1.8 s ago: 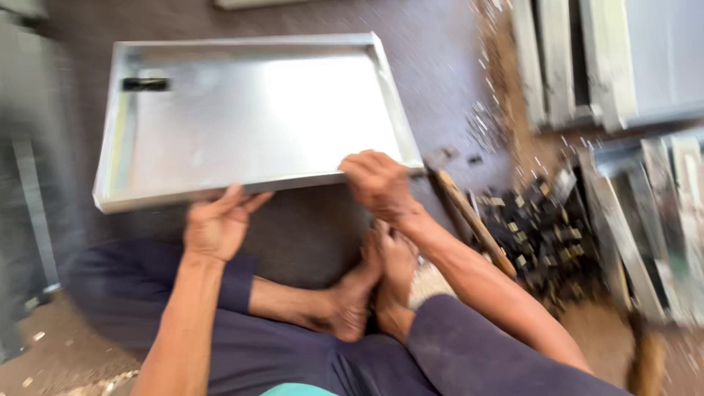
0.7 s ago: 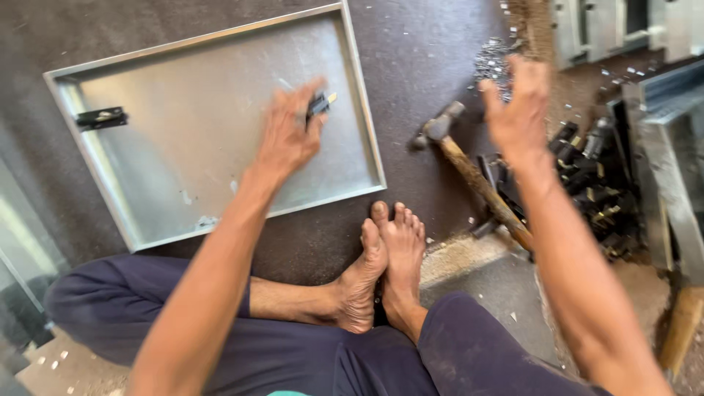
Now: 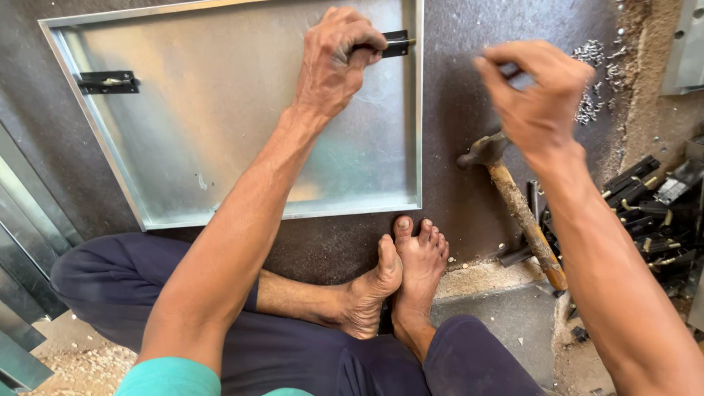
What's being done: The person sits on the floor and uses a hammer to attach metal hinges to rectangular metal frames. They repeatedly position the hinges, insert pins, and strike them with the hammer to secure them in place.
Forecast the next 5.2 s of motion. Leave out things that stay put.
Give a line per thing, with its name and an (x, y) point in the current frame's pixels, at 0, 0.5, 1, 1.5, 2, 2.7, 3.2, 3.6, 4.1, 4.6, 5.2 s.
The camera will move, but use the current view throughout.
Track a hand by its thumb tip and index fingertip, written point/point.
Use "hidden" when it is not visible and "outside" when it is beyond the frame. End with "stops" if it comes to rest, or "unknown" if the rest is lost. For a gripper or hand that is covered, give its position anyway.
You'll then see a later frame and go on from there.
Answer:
wooden-handled ball-peen hammer: (517, 209) (517, 209) (517, 209) (517, 209) (509, 178) (492, 117) (470, 90) (690, 148) (588, 169) (580, 110) (531, 100)
black latch hinge with brass pin: (391, 44) (371, 50) (368, 51) (374, 48) (401, 45) (406, 60) (396, 56) (436, 46) stops
thin steel punch: (533, 200) (533, 200) hidden hidden hidden hidden hidden hidden (432, 3) (444, 10) (449, 13)
left hand: (370, 55)/(381, 40) (357, 60)/(363, 50) (365, 65)/(370, 51) (370, 68)/(366, 51) (391, 62)/(388, 46) (395, 64)/(393, 57) (394, 59)/(389, 52) (506, 185)/(525, 181) (449, 19)/(453, 5) (443, 17)/(447, 7) (435, 11)/outside
right hand: (491, 60)/(494, 51) (408, 58)/(431, 37) (415, 50)/(436, 29) (391, 78)/(409, 77) (435, 109)/(453, 96) (478, 166)/(483, 182) (468, 141)/(480, 167) (648, 196)/(612, 217) (562, 216)/(545, 230) (571, 186)/(543, 194) (541, 158)/(535, 188)

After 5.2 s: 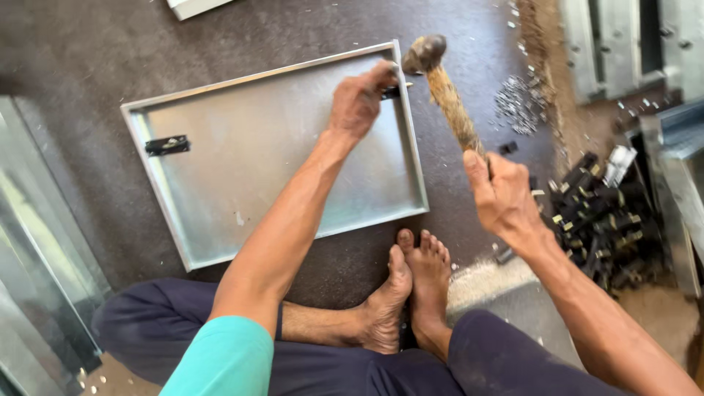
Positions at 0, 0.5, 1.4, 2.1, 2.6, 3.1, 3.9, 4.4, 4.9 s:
shallow galvanized metal tray: (284, 156) (284, 156) (284, 156) (284, 156) (284, 156) (284, 156) (276, 111) (298, 151) (293, 146)
wooden-handled ball-peen hammer: (456, 116) (554, 178) (573, 123) (444, 131) (506, 212) (506, 212) (506, 212) (488, 200) (415, 147)
black latch hinge with brass pin: (391, 91) (391, 91) (391, 91) (391, 91) (391, 91) (391, 91) (389, 31) (389, 79) (389, 79)
thin steel punch: (391, 73) (449, 194) (521, 215) stops
short thick steel rivet setter: (506, 254) (468, 189) (402, 75) (391, 65) (495, 252) stops
left hand: (383, 75)/(391, 63) (507, 256)/(499, 249) (398, 85)/(404, 63) (396, 71)/(399, 50) (365, 99)/(355, 87) (354, 129)/(352, 116) (320, 112)/(307, 112) (368, 223)/(352, 223) unknown
right hand: (482, 159)/(488, 186) (551, 211)/(539, 234) (557, 175)/(533, 188) (471, 175)/(477, 190) (516, 128)/(529, 115) (526, 112)/(534, 117) (384, 106)/(392, 78) (506, 217)/(530, 206) (452, 194)/(460, 205)

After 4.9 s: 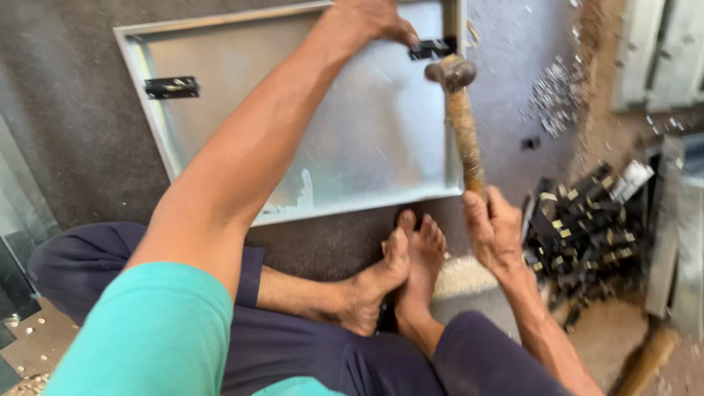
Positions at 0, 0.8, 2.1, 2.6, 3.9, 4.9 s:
shallow galvanized metal tray: (308, 110) (308, 110) (308, 110) (308, 110) (308, 110) (334, 78)
wooden-handled ball-peen hammer: (466, 143) (478, 102) (463, 108) (588, 82) (459, 154) (510, 68)
black latch hinge with brass pin: (432, 48) (432, 48) (432, 48) (432, 48) (432, 48) outside
right hand: (470, 190)/(473, 202) (477, 176)/(473, 198) (474, 170)/(472, 198) (532, 176)/(512, 183) (469, 198)/(467, 218) (456, 158)/(453, 151)

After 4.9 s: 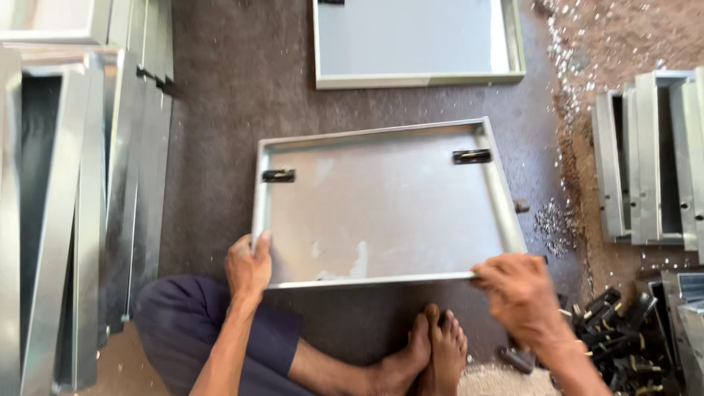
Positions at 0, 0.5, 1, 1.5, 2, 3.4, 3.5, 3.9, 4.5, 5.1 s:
shallow galvanized metal tray: (380, 207) outside (403, 7) (422, 47) (422, 47) hidden hidden hidden hidden hidden
shallow galvanized metal tray: hidden hidden hidden outside (529, 190) (336, 194) stops
black latch hinge with brass pin: hidden hidden hidden hidden hidden (476, 255) (474, 253) (468, 250) (403, 221) (403, 221)
left hand: (265, 229)/(259, 241) (310, 6)/outside (306, 42)/(296, 25) (375, 87)/(372, 89) (413, 209)/(399, 156) (478, 274)/(472, 258) (458, 256)/(457, 236) (448, 245)/(450, 241) (417, 247)/(408, 232) (422, 270)/(412, 239)
right hand: (475, 278)/(472, 272) (485, 43)/(488, 34) (506, 41)/(505, 33) (681, 119)/outside (532, 278)/(541, 254) (519, 278)/(520, 271) (521, 260)/(526, 249) (535, 235)/(539, 234) (541, 234)/(544, 232) (480, 244)/(477, 237)

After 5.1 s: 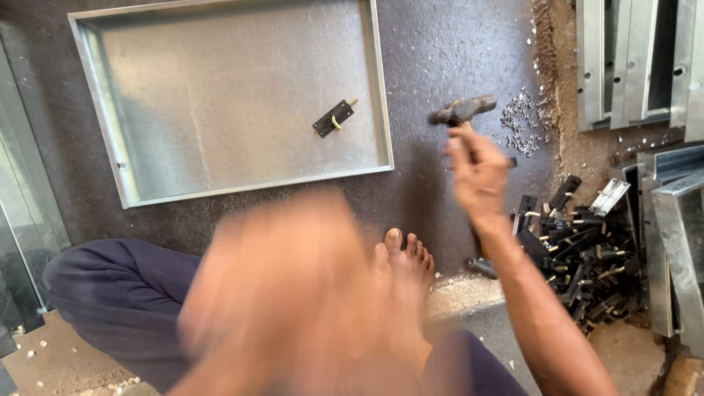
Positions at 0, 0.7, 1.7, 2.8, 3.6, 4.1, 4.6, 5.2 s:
wooden-handled ball-peen hammer: (471, 148) (471, 148) (471, 148) (438, 162) (597, 214) (530, 210) (545, 147) (460, 159)
black latch hinge with brass pin: (333, 118) (374, 131) (389, 122) (399, 121) (394, 112) stops
thin steel punch: (517, 223) (517, 223) (517, 223) (517, 223) (517, 223) (405, 91) (396, 100) (405, 104)
short thick steel rivet setter: (481, 267) (481, 267) (481, 267) (481, 267) (481, 267) (481, 267) (481, 267) (480, 252)
left hand: (373, 173)/(361, 138) (358, 137)/(371, 131) (381, 136)/(378, 123) (393, 125)/(387, 125) (505, 221)/(510, 218) (415, 110)/(419, 104) (398, 111)/(405, 99) (396, 111)/(406, 98)
right hand: (456, 141)/(453, 133) (396, 163)/(395, 152) (402, 133)/(411, 138) (447, 195)/(449, 217) (572, 255)/(540, 269) (524, 251)/(505, 272) (524, 221)/(504, 242) (479, 207)/(481, 224)

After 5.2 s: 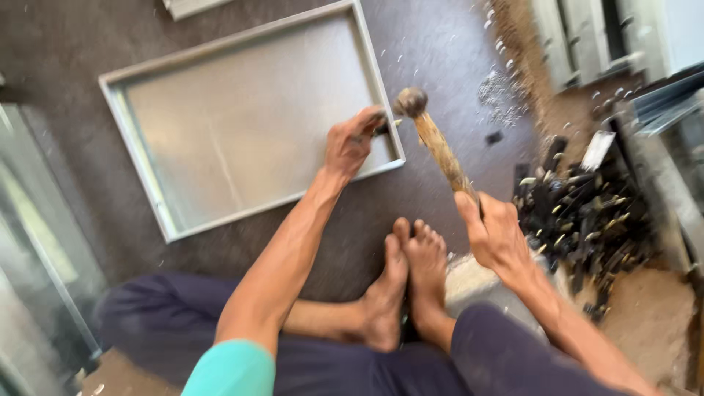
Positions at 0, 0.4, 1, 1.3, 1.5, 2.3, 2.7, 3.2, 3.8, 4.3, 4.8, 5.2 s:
shallow galvanized metal tray: (255, 119) (255, 119) (255, 119) (255, 119) (255, 119) (255, 119) (255, 119) (246, 123) (245, 119) (248, 120) (254, 134) (247, 133)
wooden-handled ball-peen hammer: (442, 156) (515, 174) (461, 195) (581, 168) (423, 165) (469, 212) (491, 228) (491, 228) (491, 228) (491, 228) (478, 194) (399, 159)
black latch hinge with brass pin: (381, 128) (381, 128) (381, 128) (381, 128) (381, 128) (381, 128) (381, 128) (381, 128) (365, 109) (370, 90) (375, 106) (375, 106)
thin steel punch: (377, 118) (466, 113) stops
short thick steel rivet setter: (481, 232) (480, 227) (364, 114) (366, 120) (362, 117) (424, 163) stops
left hand: (374, 121)/(380, 107) (456, 215)/(463, 202) (366, 115)/(371, 96) (370, 118)/(381, 106) (373, 116)/(382, 106) (366, 143)/(361, 130) (372, 176)/(343, 121) (344, 183)/(329, 172) (350, 166)/(335, 163) (348, 153)/(331, 150) (356, 169)/(344, 164) (354, 165)/(346, 164)
right hand: (467, 199)/(473, 215) (518, 217)/(512, 242) (475, 226)/(470, 252) (517, 215)/(499, 222) (455, 204)/(457, 220) (496, 233)/(506, 236) (489, 95)/(491, 93) (465, 148)/(465, 148) (417, 192)/(416, 179) (425, 172)/(432, 149) (490, 236)/(495, 224) (424, 202)/(426, 218)

